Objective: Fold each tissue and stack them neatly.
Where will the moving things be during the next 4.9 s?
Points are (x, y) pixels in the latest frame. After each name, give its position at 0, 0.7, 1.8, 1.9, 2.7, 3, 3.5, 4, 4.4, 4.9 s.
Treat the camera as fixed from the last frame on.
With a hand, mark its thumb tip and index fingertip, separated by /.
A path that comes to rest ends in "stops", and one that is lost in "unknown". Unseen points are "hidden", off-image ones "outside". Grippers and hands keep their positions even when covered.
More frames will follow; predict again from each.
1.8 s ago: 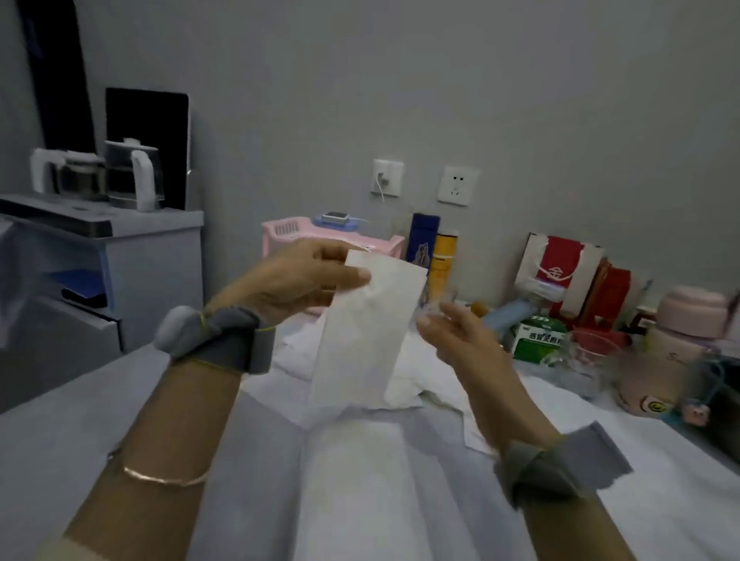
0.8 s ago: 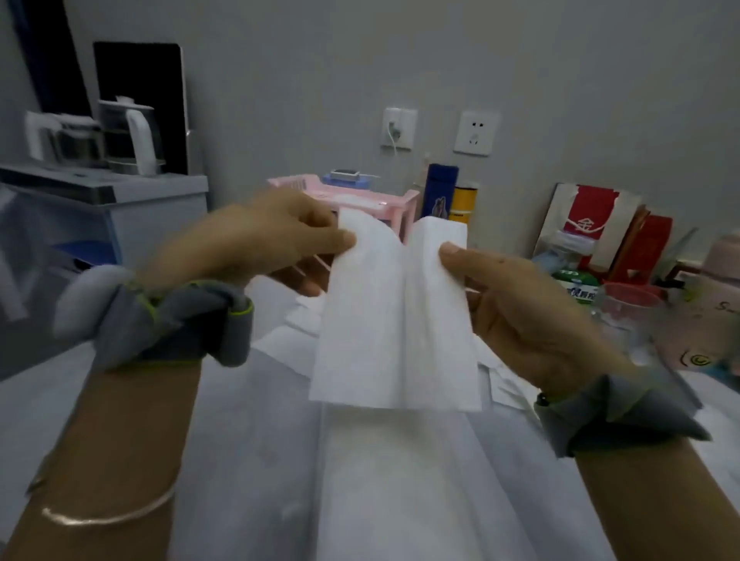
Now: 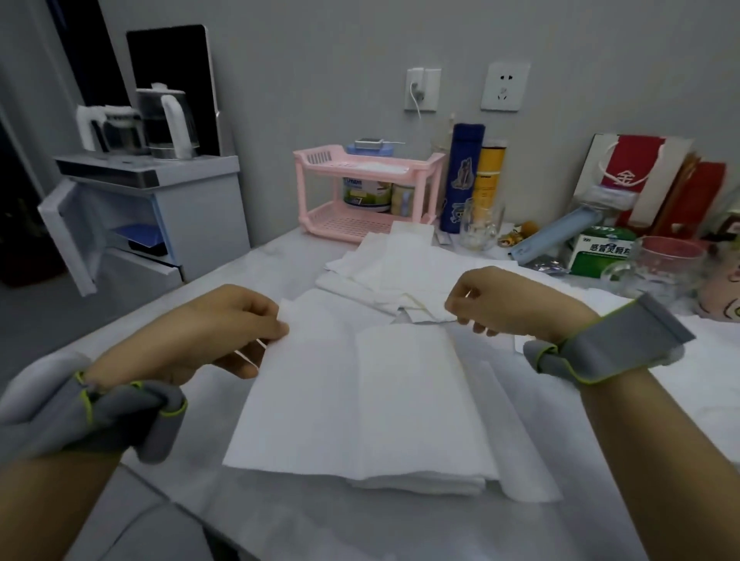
white tissue: (511, 434) (511, 421) (418, 401) (418, 401) (418, 401) (418, 401) (418, 401) hidden hidden hidden
white tissue: (356, 393) (361, 394) (330, 411) (330, 411) (330, 411) (330, 411) (330, 411) (342, 400) (341, 380) (399, 372)
white tissue: hidden hidden hidden hidden (450, 294) (459, 284) (494, 252) (418, 368) (445, 352) (474, 334)
left hand: (285, 329)/(282, 345) (297, 323)/(301, 339) (320, 284)/(331, 294) (309, 283)/(321, 290) (302, 297)/(313, 302) (302, 297)/(313, 303) (298, 296)/(310, 300) (312, 429)/(331, 520) (305, 455)/(304, 490) (354, 397)/(339, 356)
right hand: (441, 303)/(446, 313) (473, 340)/(454, 341) (476, 292)/(466, 282) (455, 305)/(444, 298) (460, 291)/(457, 272) (463, 274)/(479, 278) (527, 238)/(496, 236) (442, 387)/(467, 415) (482, 370)/(484, 388) (493, 394)/(495, 392)

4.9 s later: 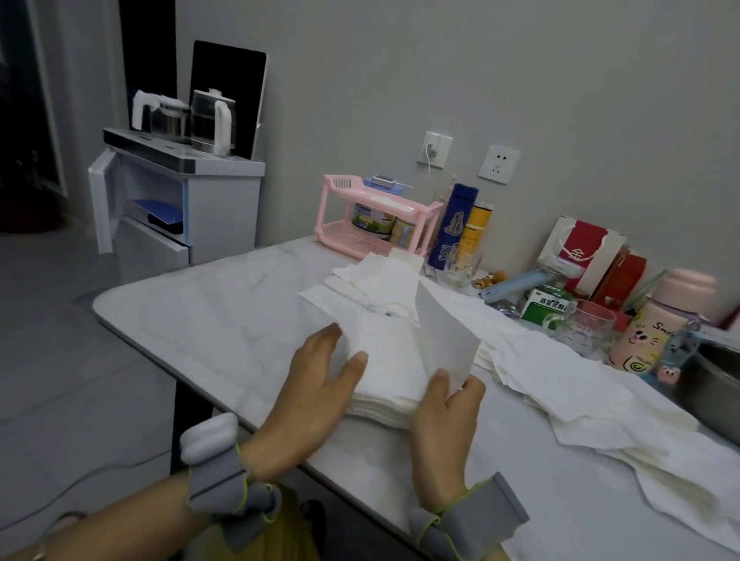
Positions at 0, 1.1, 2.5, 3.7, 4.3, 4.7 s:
white tissue: (379, 356) (404, 362) stops
white tissue: (439, 338) (471, 358) stops
white tissue: hidden hidden (468, 254) (425, 259) (440, 278) (436, 279)
left hand: (358, 346)/(349, 324) (386, 416)/(394, 350) (457, 234)/(461, 234) (425, 244)/(421, 239) (451, 276)/(442, 271) (463, 244)/(438, 263)
right hand: (445, 366)/(446, 366) (525, 366)/(540, 363) (503, 249)/(495, 252) (451, 275)/(460, 268) (455, 230)/(437, 244) (450, 249)/(443, 252)

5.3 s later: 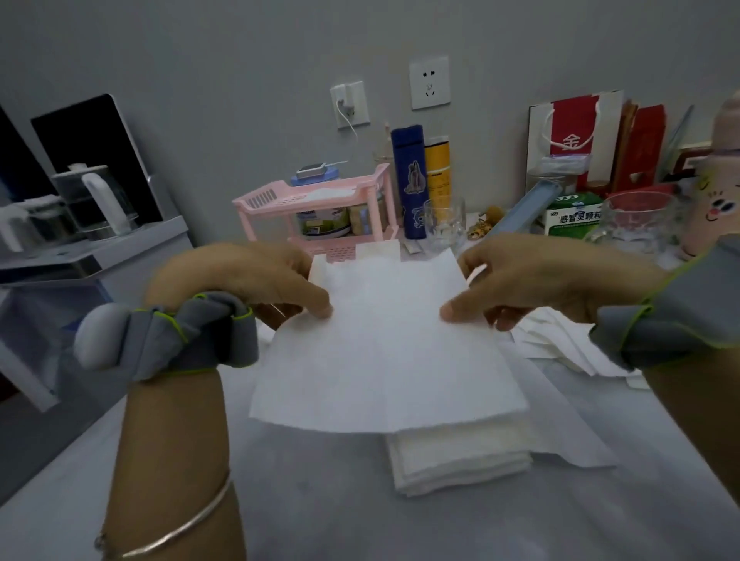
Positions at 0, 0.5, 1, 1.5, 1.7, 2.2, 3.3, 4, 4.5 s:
white tissue: (557, 419) (557, 419) (557, 419) (539, 391) (550, 353) (448, 383) (450, 388) (469, 393) (450, 411)
white tissue: (387, 345) (409, 397) (399, 398) (388, 393) (384, 394) (340, 399) (341, 395) (383, 402) (367, 402)
left hand: (329, 313)/(330, 301) (346, 344)/(332, 347) (329, 353)/(317, 379) (350, 309)/(339, 325) (349, 309)/(336, 324) (344, 311)/(332, 316) (323, 336)/(333, 348) (353, 357)/(366, 348) (371, 379)/(376, 378)
right hand: (438, 315)/(447, 303) (431, 328)/(451, 312) (485, 331)/(450, 326) (500, 329)/(483, 308) (472, 269)/(466, 252) (426, 284)/(436, 297) (446, 346)/(469, 365) (447, 345)/(464, 365) (496, 302)/(499, 285)

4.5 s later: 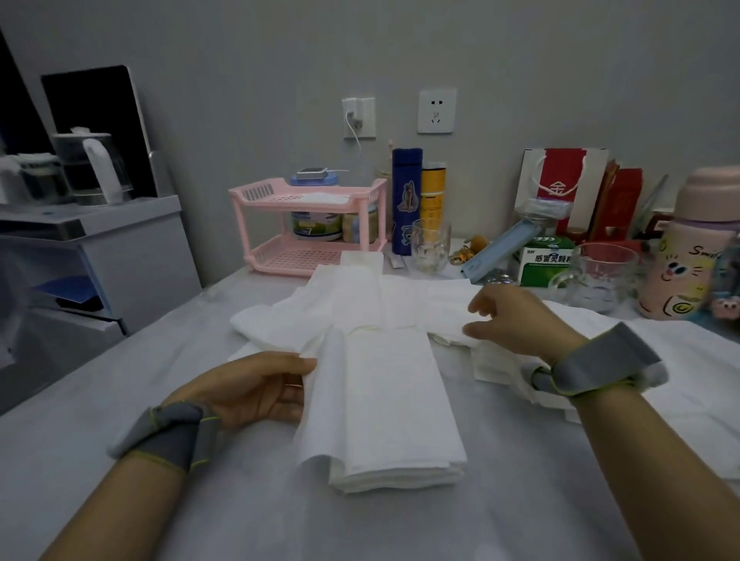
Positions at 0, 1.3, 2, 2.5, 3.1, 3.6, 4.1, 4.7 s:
white tissue: (324, 399) (323, 397) (305, 399) (309, 379) (384, 406) stops
white tissue: hidden (465, 274) (441, 334) (439, 376) (475, 419) stops
white tissue: hidden hidden hidden hidden (560, 356) (562, 353) (439, 222) (375, 255)
white tissue: hidden hidden hidden hidden hidden hidden (475, 312) (375, 310)
left hand: (330, 377)/(337, 377) (316, 369)/(333, 372) (301, 353)/(315, 349) (277, 293)/(337, 326) (293, 323)/(307, 325) (302, 335)/(317, 333) (410, 238)/(417, 239) (417, 233)/(397, 227)
right hand: (462, 324)/(467, 308) (479, 250)/(485, 262) (483, 303)/(467, 298) (469, 343)/(469, 342) (546, 323)/(551, 302) (554, 333)/(555, 342) (478, 201)/(462, 206) (390, 208)/(382, 219)

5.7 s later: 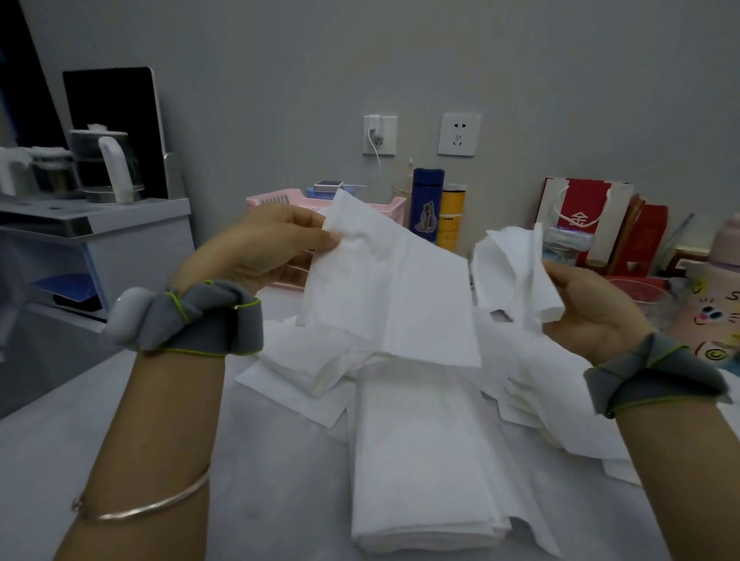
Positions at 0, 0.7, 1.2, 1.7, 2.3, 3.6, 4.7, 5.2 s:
white tissue: (515, 477) (515, 477) (515, 477) (516, 457) (431, 454) (423, 433) hidden hidden
white tissue: (391, 283) (382, 340) (370, 427) (370, 435) (328, 443) (327, 446) (322, 427) (412, 489)
white tissue: (515, 275) hidden hidden hidden hidden (533, 319) (479, 450) (536, 468)
left hand: (338, 241)/(348, 241) (332, 284)/(341, 290) (308, 388)/(314, 395) (306, 389)/(316, 399) (301, 357)/(336, 371) (317, 371)/(335, 370) (294, 339)/(342, 357) (323, 339)/(408, 389)
right hand: (526, 259)/(503, 261) (462, 312)/(456, 317) (439, 339)/(436, 362) (486, 371)/(460, 368) (382, 333)/(381, 333) (504, 269)/(510, 239) (518, 414)/(510, 413) (553, 384)/(540, 394)

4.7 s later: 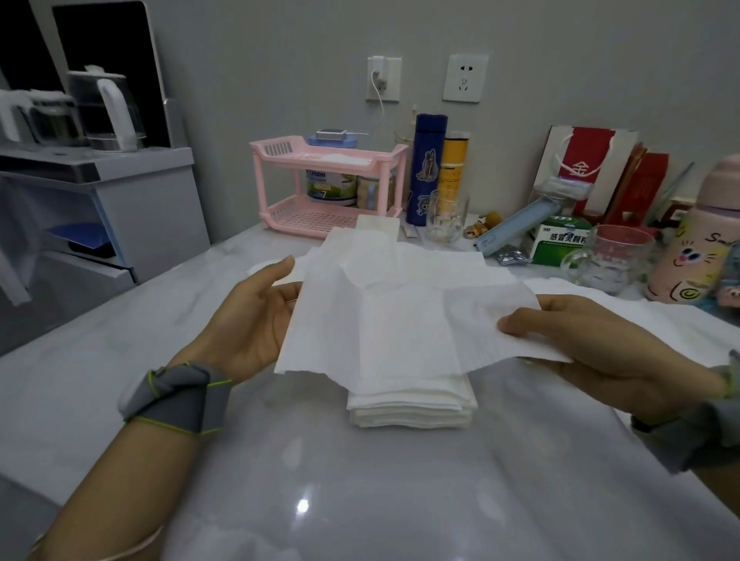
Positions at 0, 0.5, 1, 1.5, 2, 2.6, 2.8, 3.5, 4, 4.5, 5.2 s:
white tissue: (324, 324) (392, 344) (404, 347) (404, 347) (404, 347) (404, 347) hidden hidden hidden hidden hidden
white tissue: (449, 330) (493, 341) (483, 383) (483, 383) (483, 383) (483, 383) (483, 383) (483, 383) (486, 343) (419, 337) (420, 330)
white tissue: hidden hidden hidden (567, 323) (483, 188) (357, 302) (366, 319) (362, 340) (352, 339) (311, 347) (327, 330)
left hand: (300, 261)/(343, 282) (324, 250)/(398, 300) (310, 271)/(327, 279) (316, 279)/(332, 283) (317, 264)/(343, 282) (300, 272)/(323, 276) (310, 295)/(332, 303) (331, 324)/(338, 331) (305, 285)/(322, 300) (319, 289)/(330, 302) (331, 297)/(349, 294)
right hand: (492, 326)/(485, 324) (524, 298)/(515, 312) (509, 324)/(552, 311) (541, 326)/(556, 338) (514, 160)/(519, 165) (422, 281)/(444, 298) (437, 319)/(465, 331) (463, 331)/(436, 312) (456, 295)/(444, 280) (415, 247)/(404, 236) (453, 274)/(446, 279)

